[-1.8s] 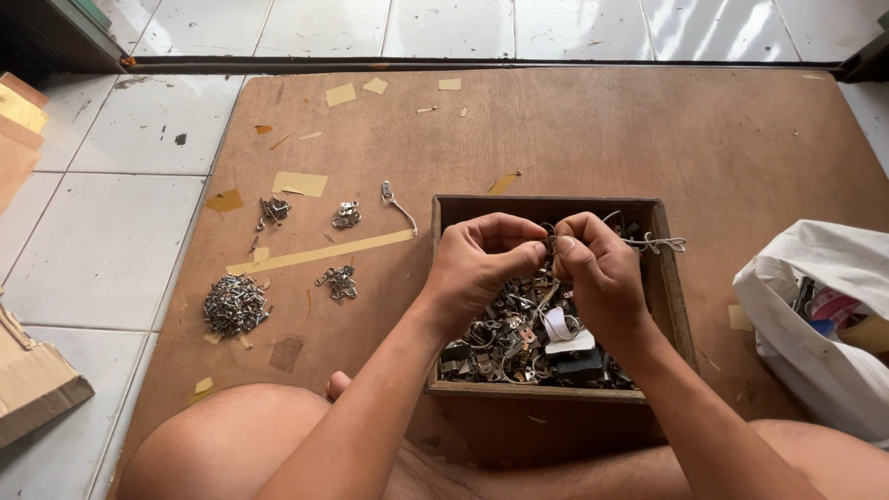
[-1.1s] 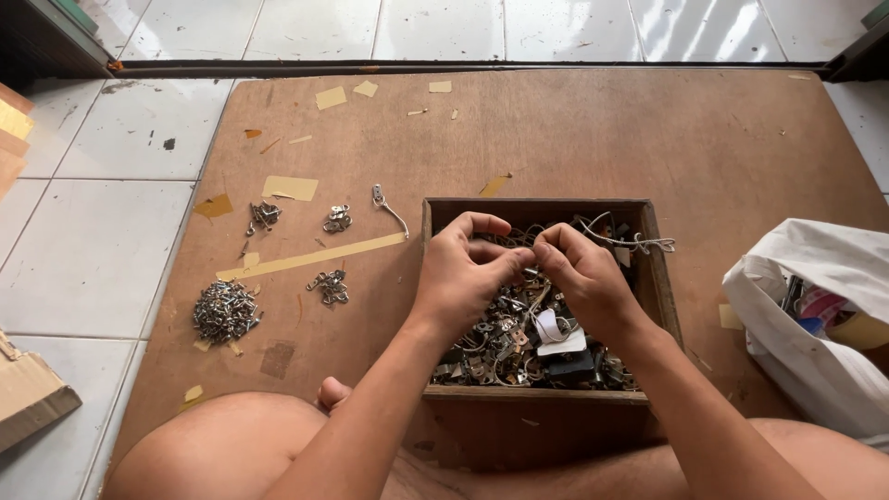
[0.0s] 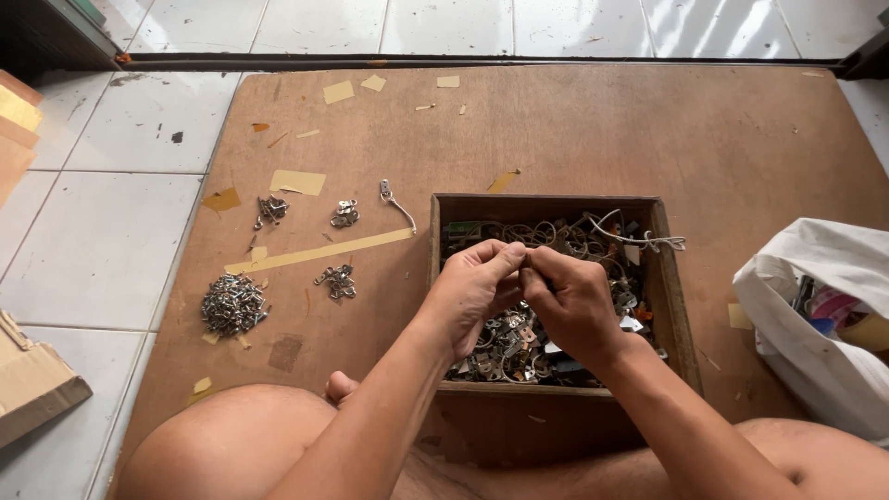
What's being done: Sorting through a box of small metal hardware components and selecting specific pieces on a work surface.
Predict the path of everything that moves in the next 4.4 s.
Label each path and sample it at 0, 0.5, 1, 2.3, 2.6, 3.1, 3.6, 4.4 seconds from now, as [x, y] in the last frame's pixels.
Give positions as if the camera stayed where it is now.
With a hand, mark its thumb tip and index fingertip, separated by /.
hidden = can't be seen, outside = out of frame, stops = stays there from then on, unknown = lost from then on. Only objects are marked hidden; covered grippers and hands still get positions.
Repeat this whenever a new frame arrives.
small metal clip plate: [525, 256] [383, 189] hidden hidden hidden hidden hidden hidden
small metal wire hooks: hidden hidden hidden [564, 244] [563, 245] [572, 270] [584, 269] [588, 269]
left hand: [523, 242]/[526, 261] [523, 270]/[531, 284] [520, 238]/[528, 243] [455, 287]/[468, 257] [461, 299]/[467, 292] [469, 282]/[470, 288] [475, 296]/[490, 291] [452, 262]/[459, 263]
right hand: [524, 272]/[521, 283] [395, 189]/[404, 215] [357, 158]/[364, 183] [570, 244]/[557, 235] [569, 243]/[558, 240] [568, 255]/[556, 255] [574, 241]/[564, 245] [578, 240]/[562, 242]

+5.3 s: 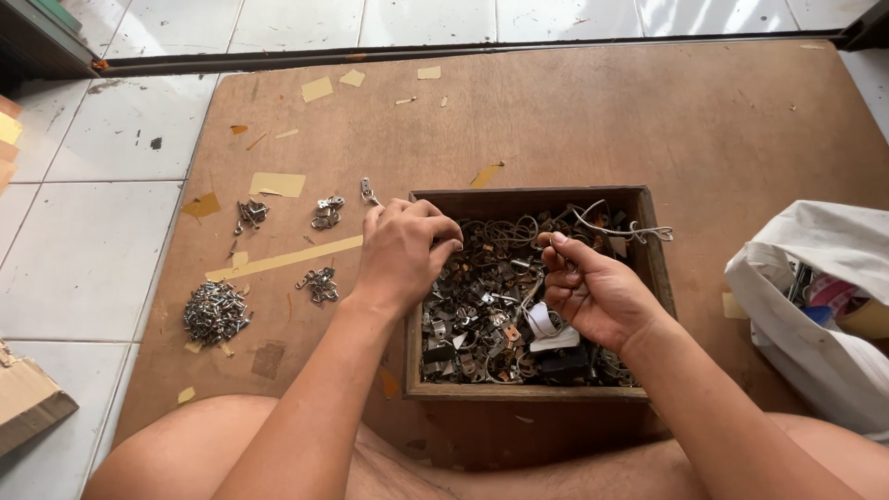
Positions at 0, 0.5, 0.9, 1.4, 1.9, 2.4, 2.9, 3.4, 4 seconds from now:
left hand: [455, 245]/[459, 242] [501, 340]/[483, 286] [494, 293]/[496, 257] [482, 309]/[478, 275] [476, 304]/[453, 253] [475, 305]/[453, 259] [453, 300]/[460, 268] [491, 261]/[484, 226] [500, 260]/[497, 253]
right hand: [555, 236]/[537, 237] [552, 241]/[538, 236] [553, 243]/[538, 235] [552, 245]/[535, 235] [553, 249]/[535, 240] [554, 252]/[537, 242] [553, 249]/[534, 238] [545, 252]/[530, 238] [533, 260]/[522, 244]

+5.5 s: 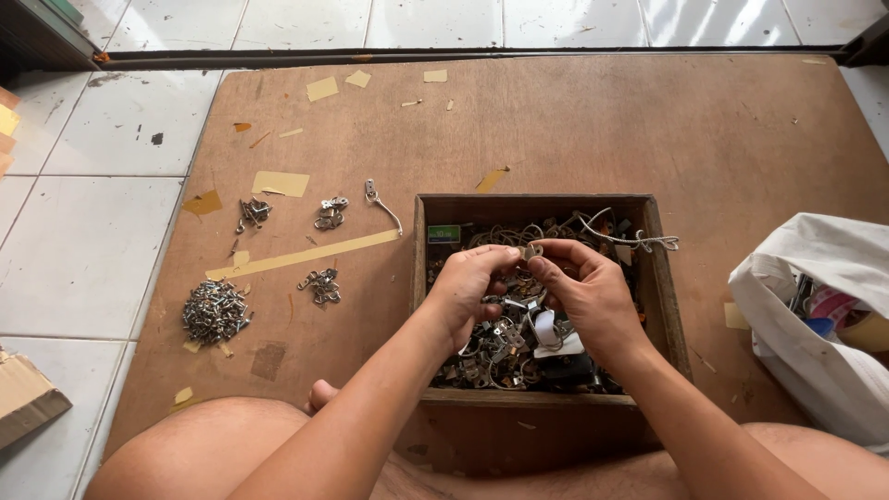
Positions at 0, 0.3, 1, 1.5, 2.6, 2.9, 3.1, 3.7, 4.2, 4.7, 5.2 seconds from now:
small tarnished metal clip plate: [532, 251] [533, 248] [531, 261] [555, 253] [528, 256] [527, 254] [531, 259] [522, 262] [542, 261] [548, 281] [537, 284]
left hand: [517, 252]/[524, 254] [522, 246]/[527, 247] [550, 277]/[525, 269] [574, 266]/[554, 245] [517, 250]/[520, 247] [511, 250]/[515, 245] [521, 256]/[522, 247] [553, 276]/[531, 264] [553, 277]/[532, 255] [553, 283]/[540, 272] [548, 305]/[540, 287]
right hand: [531, 260]/[530, 245] [544, 254]/[527, 242] [536, 269]/[535, 271] [552, 261]/[551, 260] [542, 260]/[532, 257] [547, 252]/[533, 252] [539, 256]/[529, 258] [536, 263]/[535, 272] [543, 263]/[543, 271] [529, 267]/[542, 280] [537, 286]/[545, 293]

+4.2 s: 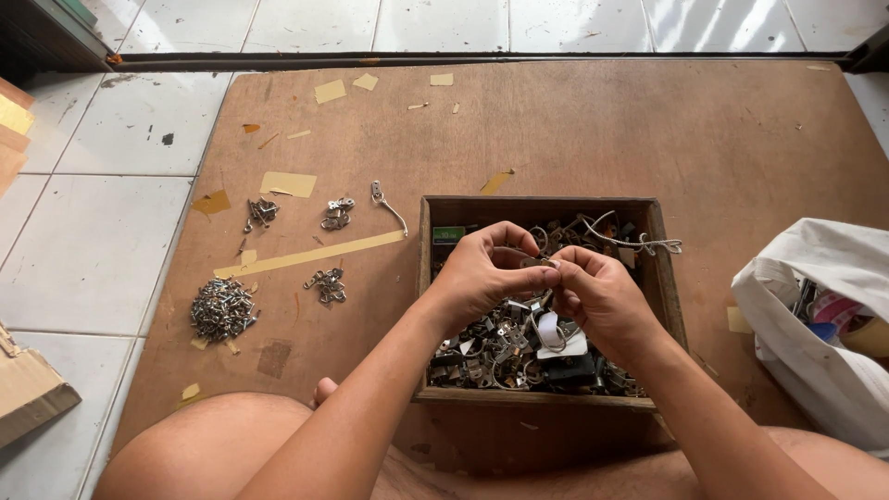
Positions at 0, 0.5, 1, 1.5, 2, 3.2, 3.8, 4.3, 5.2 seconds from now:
small tarnished metal clip plate: [547, 262] [554, 282] [542, 285] [556, 265] [546, 276] [554, 257] [373, 222] [352, 200] [352, 200]
left hand: [558, 278]/[537, 257] [559, 284]/[545, 273] [553, 306]/[545, 288] [553, 270]/[539, 244] [544, 273]/[535, 249] [521, 220]/[542, 252] [528, 290]/[524, 289] [496, 261]/[505, 257] [461, 214]/[517, 216]
right hand: [549, 265]/[548, 273] [535, 268]/[547, 281] [542, 287]/[550, 294] [562, 263]/[566, 274] [554, 275]/[549, 293] [562, 258]/[568, 280] [369, 232]/[382, 233] [457, 158]/[449, 160] [471, 258]/[444, 237]

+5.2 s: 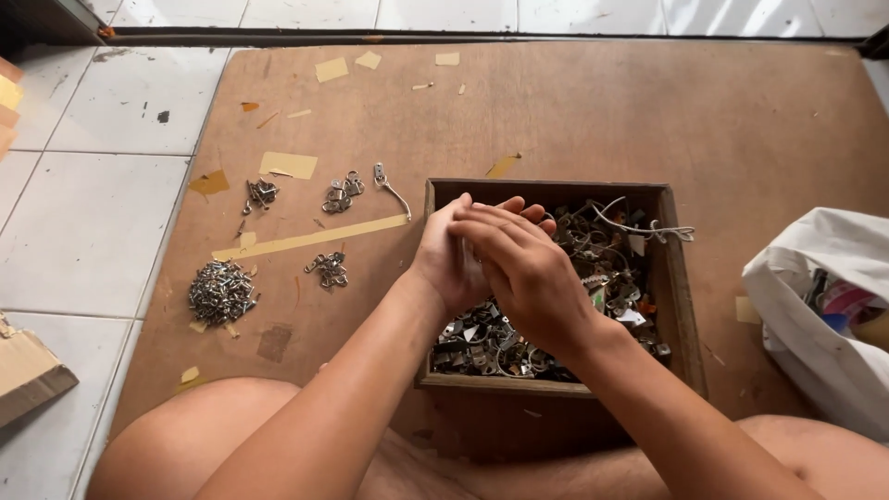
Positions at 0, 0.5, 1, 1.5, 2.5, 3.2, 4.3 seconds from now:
shiny metal clip with wire loop: hidden hidden hidden [540, 252] [558, 233] [522, 225] [558, 229]
small metal wire hooks: hidden [479, 257] hidden hidden hidden [506, 263] hidden
left hand: [466, 199]/[524, 200] [477, 193]/[499, 201] [407, 180]/[414, 210] [543, 248]/[532, 248] [543, 231]/[549, 230] [513, 221]/[523, 224] [548, 229]/[550, 230]
right hand: [477, 243]/[449, 221] [510, 237]/[477, 224] [451, 321]/[460, 320] [539, 256]/[545, 250] [580, 224]/[555, 230] [528, 252]/[528, 236] [570, 228]/[567, 216]

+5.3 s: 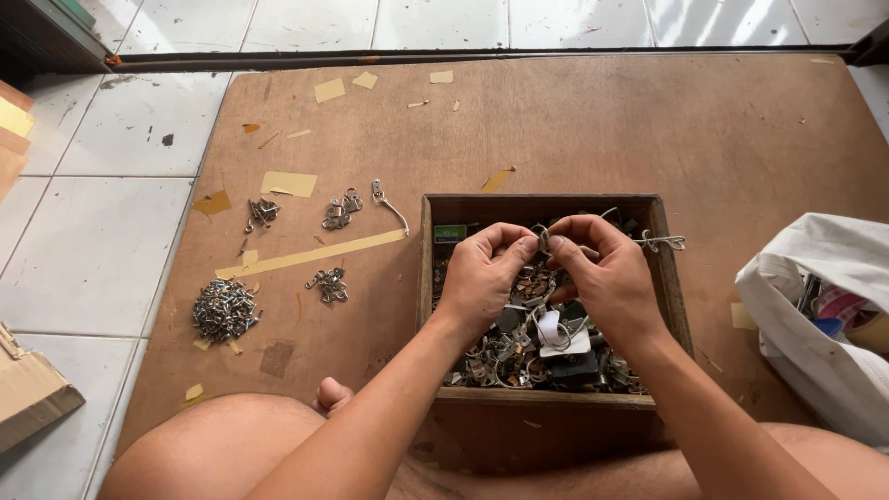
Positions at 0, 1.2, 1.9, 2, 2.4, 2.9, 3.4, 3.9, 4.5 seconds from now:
shiny metal clip with wire loop: [545, 242] [562, 245] [558, 240] [552, 229] [541, 229] [548, 243] [542, 250] [541, 245] [539, 238]
left hand: [538, 237]/[543, 238] [576, 266]/[563, 243] [557, 240]/[560, 229] [539, 230]/[548, 233] [524, 225]/[530, 238] [537, 249]/[525, 257] [535, 255]/[524, 264] [532, 245]/[526, 255] [530, 242]/[538, 239]
right hand: [551, 237]/[550, 230] [571, 243]/[565, 245] [554, 241]/[548, 242] [542, 241]/[539, 244] [555, 239]/[555, 239] [561, 243]/[561, 239] [551, 247]/[552, 244] [553, 252]/[547, 249] [537, 244]/[549, 233]

